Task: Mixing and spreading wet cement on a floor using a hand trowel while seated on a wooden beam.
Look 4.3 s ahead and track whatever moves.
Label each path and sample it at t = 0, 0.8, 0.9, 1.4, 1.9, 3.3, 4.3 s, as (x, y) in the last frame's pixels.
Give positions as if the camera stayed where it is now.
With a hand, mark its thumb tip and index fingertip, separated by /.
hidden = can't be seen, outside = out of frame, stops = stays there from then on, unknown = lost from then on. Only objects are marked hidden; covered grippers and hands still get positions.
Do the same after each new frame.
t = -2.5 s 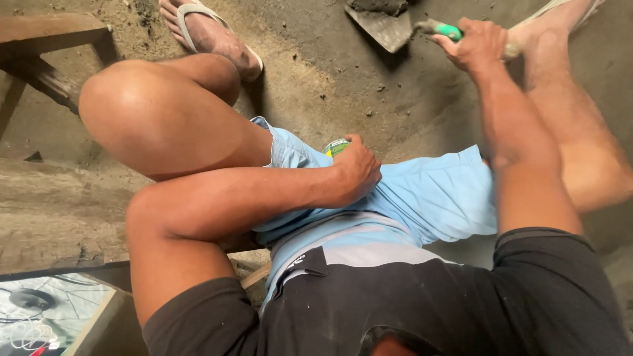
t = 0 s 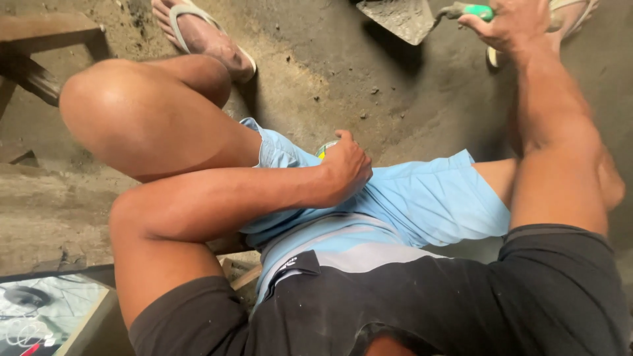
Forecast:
green-handled metal trowel: (440, 14) (423, 4) (426, 11) outside outside (424, 44) (413, 37)
left hand: (359, 173)/(358, 168) (354, 180)/(353, 175) (354, 181)/(355, 175) (356, 183)/(359, 178) (354, 186)/(357, 181) (353, 177)/(353, 174) (354, 175)/(355, 169)
right hand: (457, 18)/(495, 20) (428, 15)/(476, 11) (431, 19)/(479, 14) outside outside (420, 42)/(410, 52) (394, 43)/(404, 50)

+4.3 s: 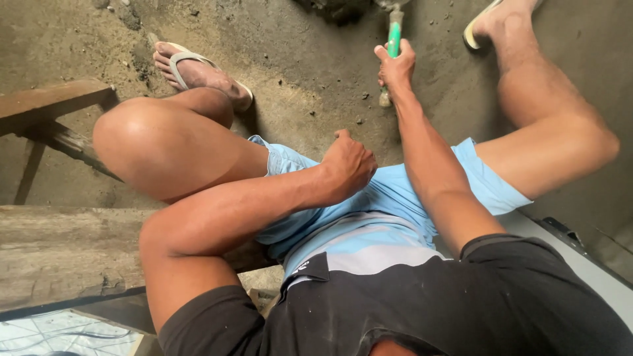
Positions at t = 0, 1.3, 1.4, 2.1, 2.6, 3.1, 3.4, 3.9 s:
green-handled metal trowel: (395, 35) outside outside (273, 3) outside outside outside (313, 1)
left hand: (365, 167)/(365, 163) (363, 179)/(363, 178) (364, 175)/(365, 173) (363, 188)/(367, 184) (357, 189)/(361, 185) (353, 182)/(359, 180) (354, 181)/(359, 177) (358, 174)/(357, 172)
right hand: (378, 44)/(388, 48) outside/(352, 17) outside/(360, 22) outside/(269, 20) outside outside outside (319, 18)/(342, 30)

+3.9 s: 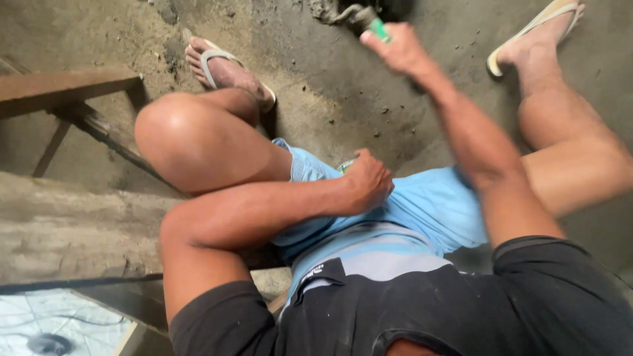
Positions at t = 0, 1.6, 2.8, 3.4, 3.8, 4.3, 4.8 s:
green-handled metal trowel: (360, 18) hidden (451, 38) (410, 62) (441, 57) (409, 47) (356, 12)
left hand: (386, 187)/(383, 185) (387, 193)/(386, 182) (394, 179)/(392, 176) (390, 175)/(387, 173) (395, 180)/(395, 176) (392, 180)/(391, 178) (393, 189)/(393, 185)

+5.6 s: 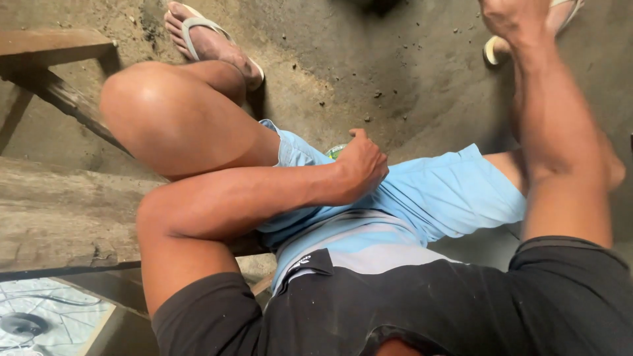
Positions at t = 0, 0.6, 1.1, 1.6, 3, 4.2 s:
green-handled metal trowel: (430, 5) (426, 20) (423, 29) (397, 11) (412, 7) (369, 13)
left hand: (380, 168)/(373, 166) (374, 177)/(370, 175) (375, 185)/(373, 182) (376, 181)/(378, 178) (376, 175)/(379, 167) (378, 177)/(378, 178)

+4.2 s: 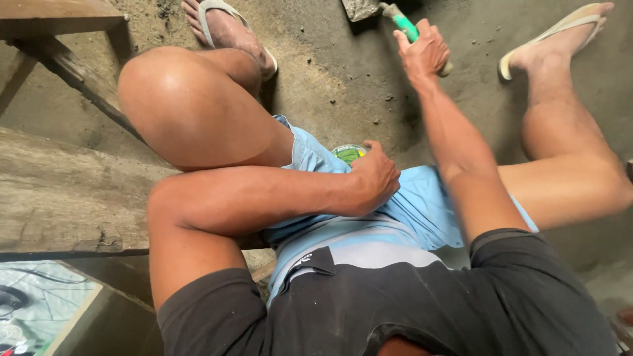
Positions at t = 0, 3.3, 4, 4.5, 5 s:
green-handled metal trowel: (388, 12) hidden outside outside (384, 33)

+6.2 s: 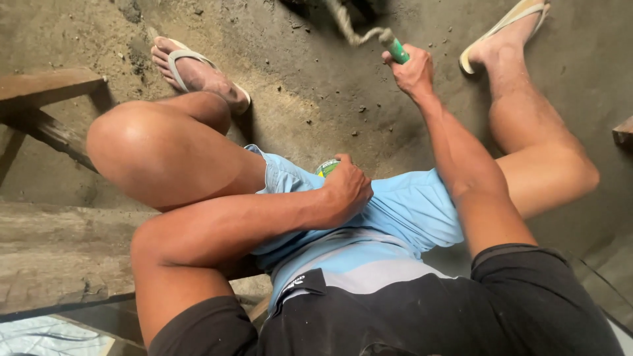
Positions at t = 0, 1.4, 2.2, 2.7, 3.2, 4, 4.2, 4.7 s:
green-handled metal trowel: (382, 36) (419, 13) (433, 4) (399, 9) (412, 17) (361, 38) (363, 36) (386, 75)
right hand: (382, 53)/(401, 65) (406, 16)/(423, 38) (428, 1)/(434, 36) (398, 12)/(411, 43) (398, 23)/(420, 33) (388, 54)/(387, 54) (390, 53)/(393, 49) (412, 80)/(419, 77)

